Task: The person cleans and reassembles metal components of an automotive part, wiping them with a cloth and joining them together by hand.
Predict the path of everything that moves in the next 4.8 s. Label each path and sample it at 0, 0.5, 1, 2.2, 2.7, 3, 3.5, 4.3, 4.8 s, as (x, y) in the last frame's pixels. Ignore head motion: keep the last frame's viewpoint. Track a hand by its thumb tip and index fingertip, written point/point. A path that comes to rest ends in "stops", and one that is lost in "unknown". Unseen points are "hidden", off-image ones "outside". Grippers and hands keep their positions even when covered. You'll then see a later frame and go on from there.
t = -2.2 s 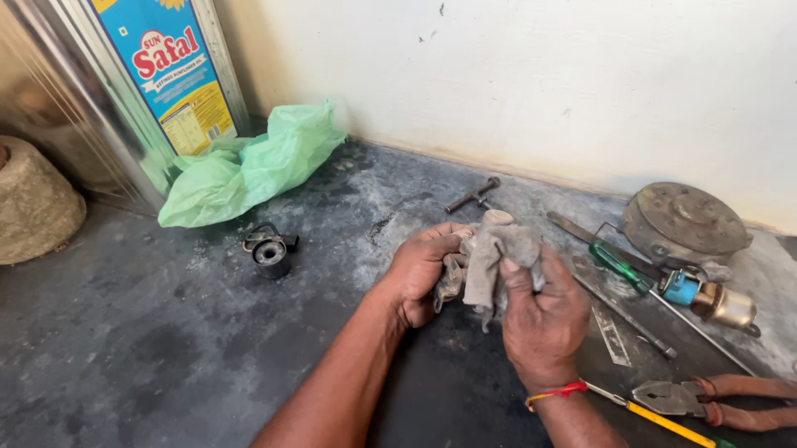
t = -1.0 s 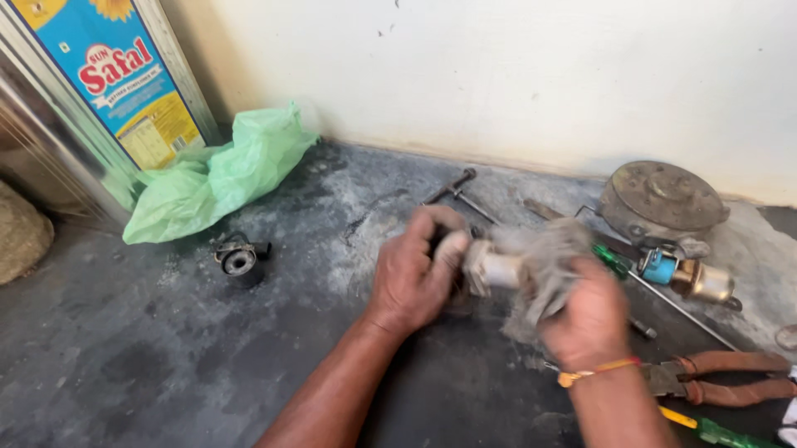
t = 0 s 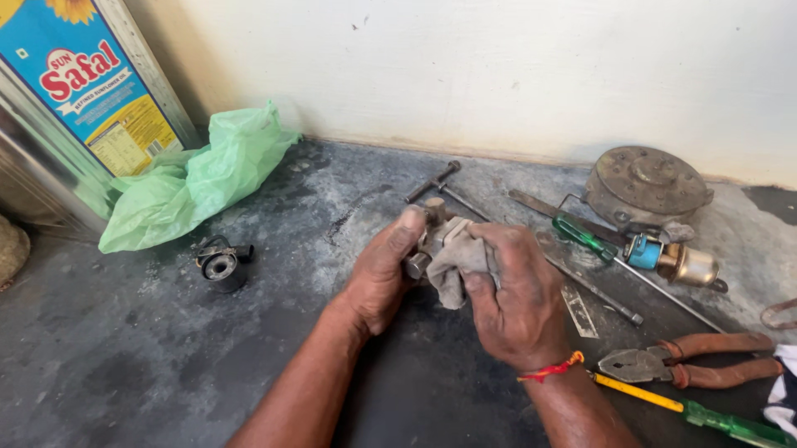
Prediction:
silver metal valve body with cylindrical cup: (431, 239) (466, 260) (454, 229) (452, 223) (439, 231) (435, 238) (429, 234) stops
grey cloth rag: (458, 261) (497, 311) (502, 261) (410, 327) stops
left hand: (418, 221)/(450, 219) (479, 283)/(465, 216) (469, 249)/(433, 185) (395, 205)/(409, 182) (418, 222)/(418, 191) (410, 220)/(416, 190) (396, 209)/(424, 197) (400, 210)/(430, 209) (402, 211)/(432, 210)
right hand: (476, 256)/(484, 230) (509, 240)/(489, 239) (502, 233)/(511, 218) (436, 261)/(447, 252) (420, 275)/(436, 251) (416, 277)/(434, 263) (417, 279)/(425, 265) (425, 262)/(439, 287) (425, 261)/(444, 292)

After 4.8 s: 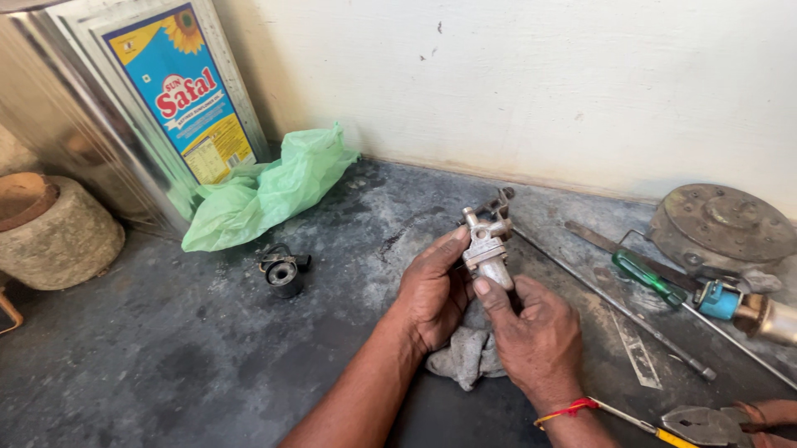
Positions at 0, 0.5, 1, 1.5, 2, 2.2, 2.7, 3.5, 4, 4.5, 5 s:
silver metal valve body with cylindrical cup: (486, 249) (479, 237) (476, 233) (487, 241) (492, 240) (491, 237) (492, 238) (496, 241) (496, 244) (503, 246) (502, 249)
long T-handle socket wrench: (600, 291) (606, 291) (635, 217) (722, 278) (680, 284) (685, 289) (685, 283) (688, 292) (689, 285) (703, 279) (693, 272)
left hand: (462, 229)/(492, 229) (444, 219)/(478, 223) (443, 215)/(484, 225) (463, 221)/(488, 232) (466, 221)/(486, 228) (466, 219)/(489, 226) (470, 222)/(489, 229) (472, 224)/(488, 232) (474, 226)/(492, 232) stops
right hand: (481, 280)/(498, 313) (590, 301)/(602, 278) (647, 258)/(653, 256) (689, 253)/(673, 256) (631, 255)/(636, 256) (631, 258)/(635, 255) (640, 259)/(652, 241) (646, 255)/(652, 254) (647, 257)/(655, 255) (662, 250)/(659, 256) (655, 251)/(655, 247)

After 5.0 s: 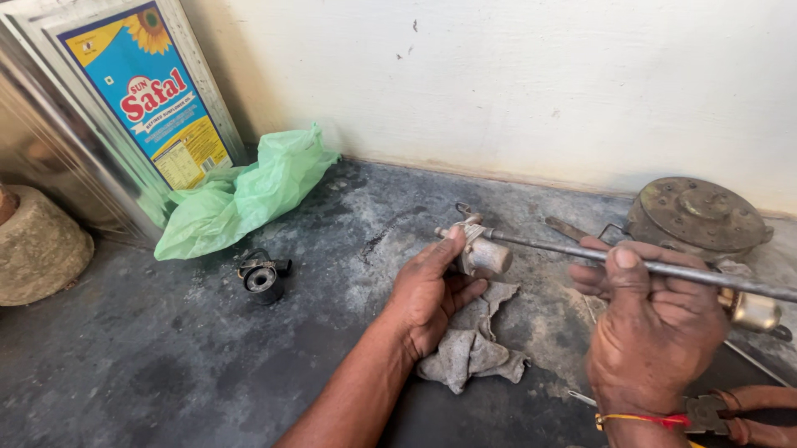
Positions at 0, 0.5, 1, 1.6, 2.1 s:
silver metal valve body with cylindrical cup: (479, 250) (454, 236) (457, 237) (458, 237) (464, 237)
long T-handle socket wrench: (660, 268) (650, 275) (626, 282) stops
left hand: (456, 231)/(473, 240) (423, 220)/(456, 231) (424, 224)/(457, 232) (427, 225)/(455, 231) (434, 228)/(460, 232)
right hand: (623, 248)/(624, 244) (618, 258)/(615, 262) (586, 268)/(590, 259) (583, 266)/(594, 245) (590, 257)/(602, 255)

